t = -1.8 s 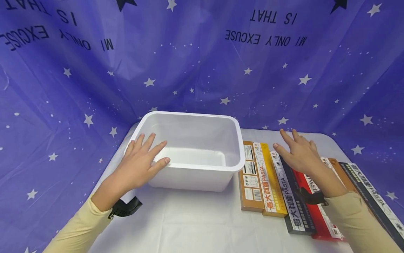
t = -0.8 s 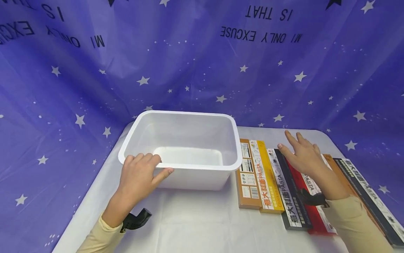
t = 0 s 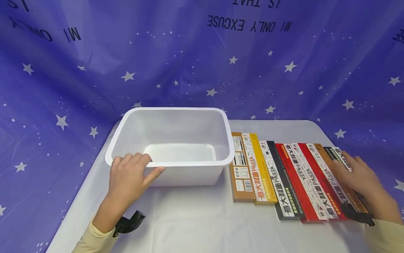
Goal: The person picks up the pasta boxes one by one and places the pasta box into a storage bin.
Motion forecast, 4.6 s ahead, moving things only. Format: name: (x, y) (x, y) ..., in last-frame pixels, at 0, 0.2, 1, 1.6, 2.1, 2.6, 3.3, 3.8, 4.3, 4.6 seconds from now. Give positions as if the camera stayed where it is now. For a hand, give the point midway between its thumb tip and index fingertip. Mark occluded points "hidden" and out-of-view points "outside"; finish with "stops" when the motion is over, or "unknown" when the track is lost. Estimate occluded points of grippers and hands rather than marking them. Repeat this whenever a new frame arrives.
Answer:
black pasta box: (346, 170) (346, 170) (346, 170) (351, 174) (350, 174) (352, 156) (290, 116) (242, 103) (196, 109) (181, 117)
right hand: (342, 155) (358, 171) (363, 190) (362, 186) (366, 189) (366, 165) (307, 125) (262, 111) (218, 113) (198, 118)

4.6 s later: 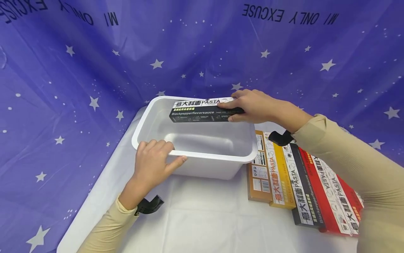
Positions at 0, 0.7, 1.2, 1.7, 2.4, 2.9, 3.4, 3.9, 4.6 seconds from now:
black pasta box: (208, 110) (194, 127) (197, 130) (198, 132) (198, 135) (198, 135) (199, 135) (200, 142) (200, 142)
right hand: (224, 113) (196, 128) (197, 132) (201, 134) (205, 137) (206, 137) (206, 136) (206, 130) (217, 113)

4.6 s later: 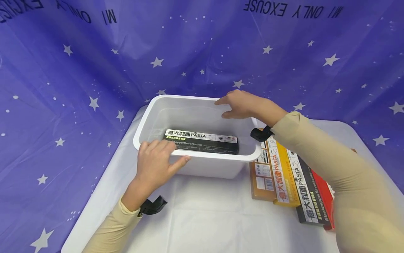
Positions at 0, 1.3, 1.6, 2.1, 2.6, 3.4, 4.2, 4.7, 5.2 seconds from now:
orange-brown pasta box: (372, 188) (372, 188) (372, 188) (372, 188) (373, 181) (368, 175) (353, 134) (297, 105) (255, 101)
right hand: (218, 111) (379, 173) (386, 185) (379, 196) (377, 191) (372, 188) (363, 149) (310, 119) (272, 110)

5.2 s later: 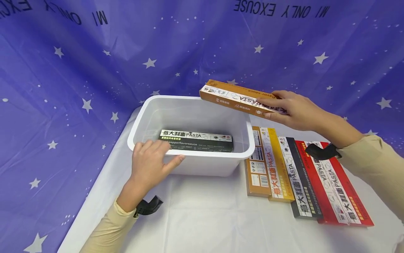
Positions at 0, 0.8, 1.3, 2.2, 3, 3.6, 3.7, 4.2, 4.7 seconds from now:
orange-brown pasta box: (244, 100) (197, 109) (190, 119) (191, 126) (194, 130) (195, 135) stops
right hand: (262, 108) (214, 113) (199, 120) (197, 128) (203, 134) (207, 126) (206, 127) (209, 115) (268, 110)

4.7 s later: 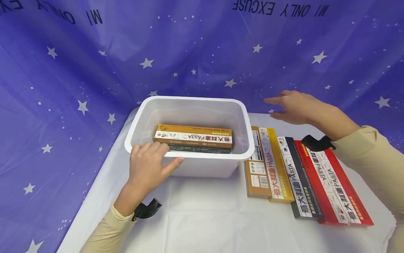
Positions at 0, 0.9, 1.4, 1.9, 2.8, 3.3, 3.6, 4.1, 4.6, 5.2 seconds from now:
red pasta box: (342, 181) (342, 181) (342, 181) (342, 181) (340, 175) (341, 173) (340, 172) (341, 165) (334, 132) (286, 99)
right hand: (267, 110) (352, 171) (350, 183) (342, 187) (344, 187) (346, 184) (347, 184) (352, 177) (348, 146) (304, 113)

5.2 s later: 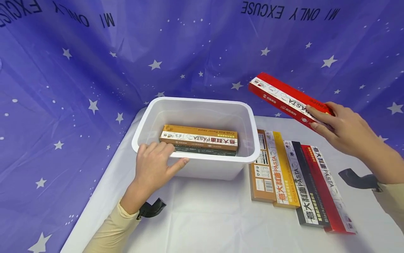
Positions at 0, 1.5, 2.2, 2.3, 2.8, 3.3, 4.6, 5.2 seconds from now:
red pasta box: (292, 103) (194, 113) (193, 123) (193, 123) (197, 128) stops
right hand: (311, 118) (210, 117) (200, 125) (200, 126) (205, 132) (205, 130) (301, 126) (340, 169)

